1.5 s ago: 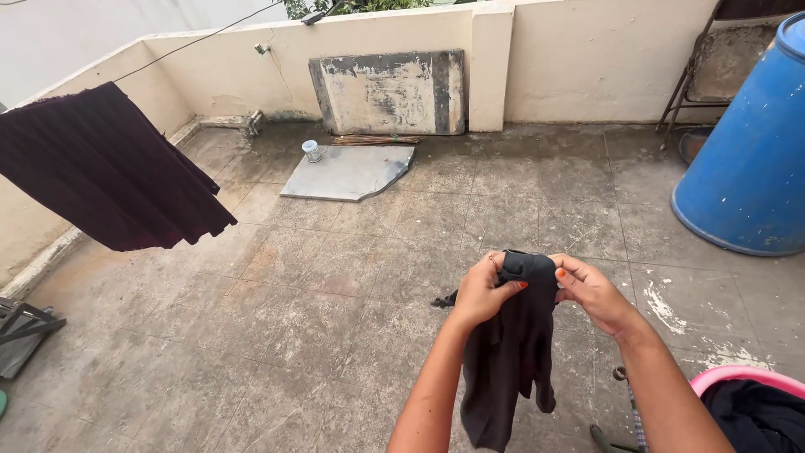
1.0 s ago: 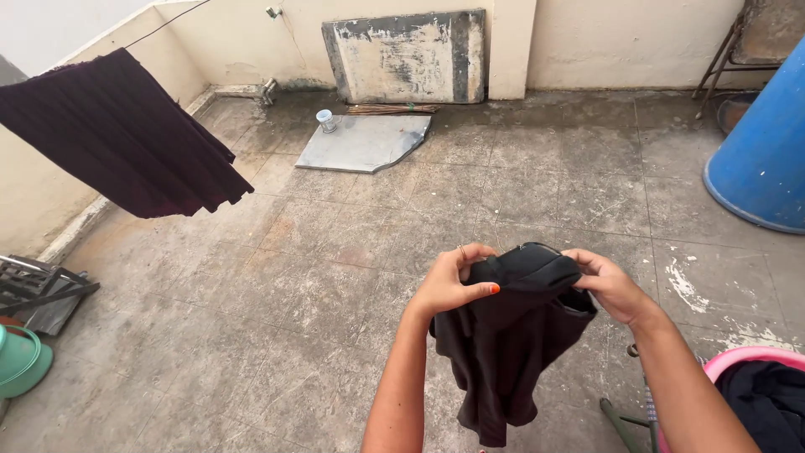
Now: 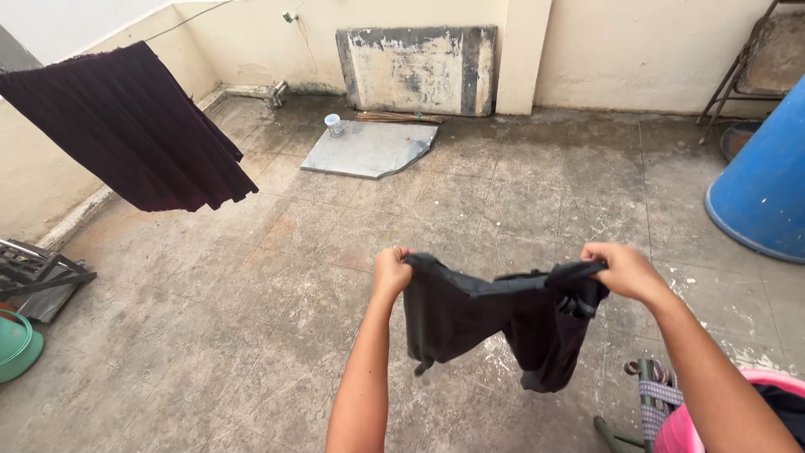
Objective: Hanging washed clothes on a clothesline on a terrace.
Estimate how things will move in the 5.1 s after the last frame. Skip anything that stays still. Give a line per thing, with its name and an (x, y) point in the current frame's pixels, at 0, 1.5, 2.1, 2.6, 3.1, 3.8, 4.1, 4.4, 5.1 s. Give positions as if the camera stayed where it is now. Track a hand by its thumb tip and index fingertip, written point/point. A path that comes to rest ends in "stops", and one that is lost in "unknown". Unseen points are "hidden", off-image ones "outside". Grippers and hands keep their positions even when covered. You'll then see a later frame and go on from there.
dark grey trousers: (501, 308) (460, 298) (364, 244) (309, 190) (262, 106) (207, 31) (244, 77) (214, 59) (242, 79)
left hand: (412, 262)/(414, 254) (371, 266)/(374, 259) (322, 211)/(322, 207) (232, 161)/(233, 153) (191, 100)/(182, 87) (174, 26)/(154, 4) (196, 47)/(193, 52) (170, 39)/(165, 37) (213, 52)/(212, 64)
right hand: (591, 272)/(590, 267) (529, 267)/(531, 252) (398, 204)/(408, 168) (365, 113)/(368, 105) (312, 32)/(312, 28) outside (265, 14)/(273, 5) (238, 21)/(244, 11) (250, 45)/(264, 52)

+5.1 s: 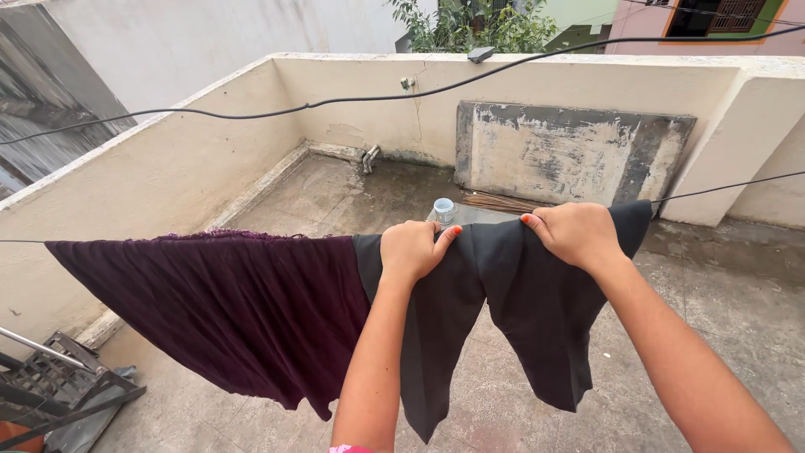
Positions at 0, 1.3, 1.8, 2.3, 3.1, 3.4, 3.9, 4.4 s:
left hand: (459, 229)/(436, 235) (417, 240)/(402, 248) (458, 342)/(432, 323) outside unknown
right hand: (526, 218)/(542, 226) (555, 232)/(562, 228) (523, 383)/(518, 344) outside unknown

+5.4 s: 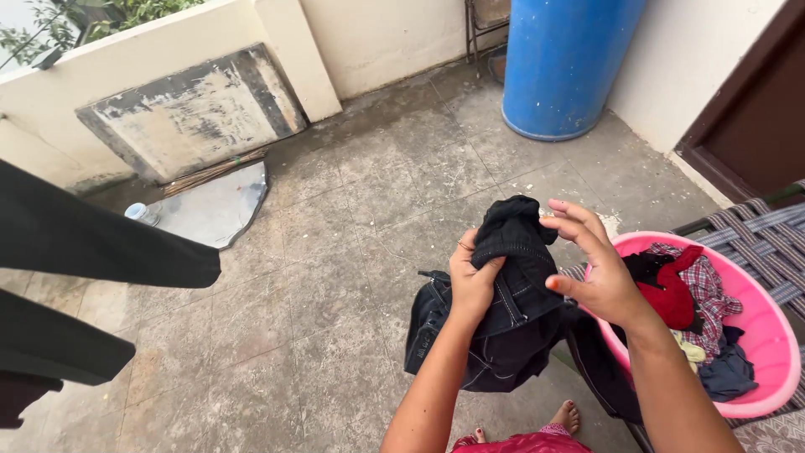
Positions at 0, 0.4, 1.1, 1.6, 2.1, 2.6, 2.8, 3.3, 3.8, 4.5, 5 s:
dark navy jeans with white stitching: (503, 308) (471, 362) (463, 389) (473, 347) (473, 337) (470, 311) (475, 322) (453, 355) (454, 363) (395, 415) outside
left hand: (507, 254)/(499, 234) (465, 319)/(436, 273) (468, 331)/(455, 334) (446, 319)/(432, 331) (437, 320)/(415, 308) (392, 304)/(369, 323) (405, 317)/(367, 327) (382, 373)/(368, 380) (390, 427)/(355, 389) outside outside
right hand: (542, 278)/(545, 223) (471, 299)/(484, 270) (482, 346)/(450, 287) (472, 321)/(476, 307) (472, 293)/(469, 288) (540, 254)/(525, 218) (553, 230)/(542, 213) (519, 313)/(503, 300) (498, 253)/(490, 243) (419, 263)/(411, 261) (187, 349)/(186, 329)

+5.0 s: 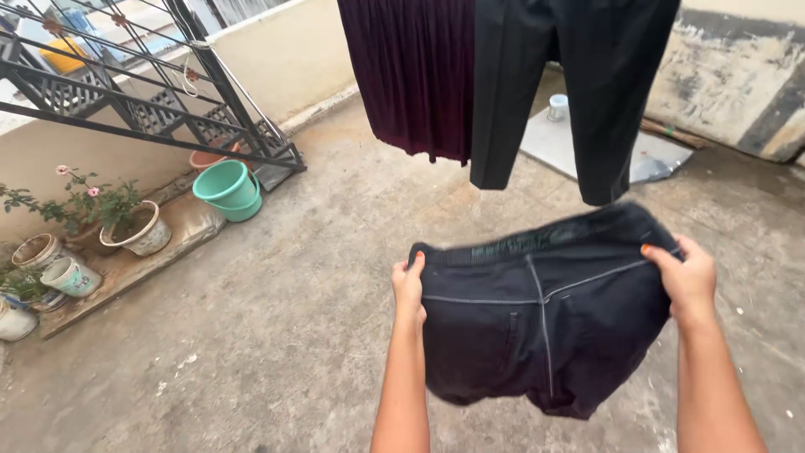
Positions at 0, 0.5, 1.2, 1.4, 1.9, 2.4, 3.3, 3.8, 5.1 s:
dark navy jeans with white stitching: (543, 321) (463, 287) (395, 188) (381, 171) (367, 112) (390, 32) (375, 81) (370, 61) (348, 78)
left hand: (425, 264)/(423, 269) (367, 230)/(355, 231) (299, 141)/(279, 118) (289, 118)/(286, 103) (269, 56)/(269, 52) outside outside/(281, 4) outside outside
right hand: (642, 252)/(649, 240) (498, 204)/(508, 205) (396, 103)/(401, 101) (379, 88)/(384, 85) (360, 30)/(364, 29) unknown

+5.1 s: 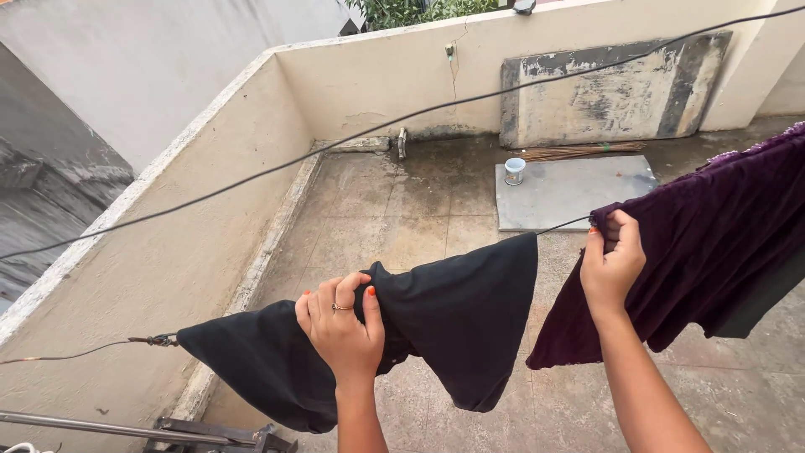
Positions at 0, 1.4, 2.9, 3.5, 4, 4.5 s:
dark grey trousers: (761, 299) (761, 299) outside outside outside outside
dark navy jeans with white stitching: (390, 321) (324, 332) stops
maroon cloth: (692, 252) (624, 283) (606, 290) (615, 289) (574, 271) (574, 271)
left hand: (373, 287)/(367, 280) (565, 252)/(541, 243) (737, 195)/(715, 201) (754, 199)/(726, 200) outside outside
right hand: (583, 233)/(601, 218) (664, 199)/(659, 194) outside outside outside outside

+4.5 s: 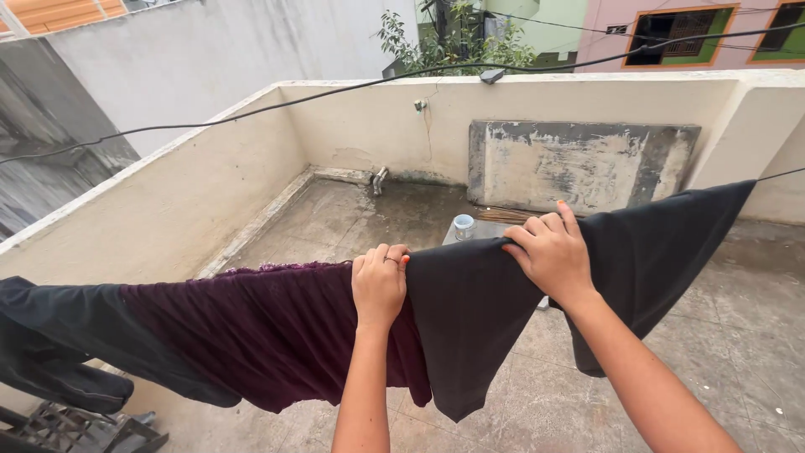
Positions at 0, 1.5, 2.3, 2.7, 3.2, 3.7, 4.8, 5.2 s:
dark grey trousers: (553, 264) (573, 288) (529, 298) (529, 298) (529, 298) (529, 298) hidden hidden
left hand: (406, 252)/(404, 251) (420, 291)/(420, 275) (464, 366)/(453, 325) outside/(552, 422) outside outside outside outside
right hand: (503, 250)/(505, 229) (492, 286)/(497, 257) (500, 354)/(526, 307) outside/(564, 421) outside outside outside outside

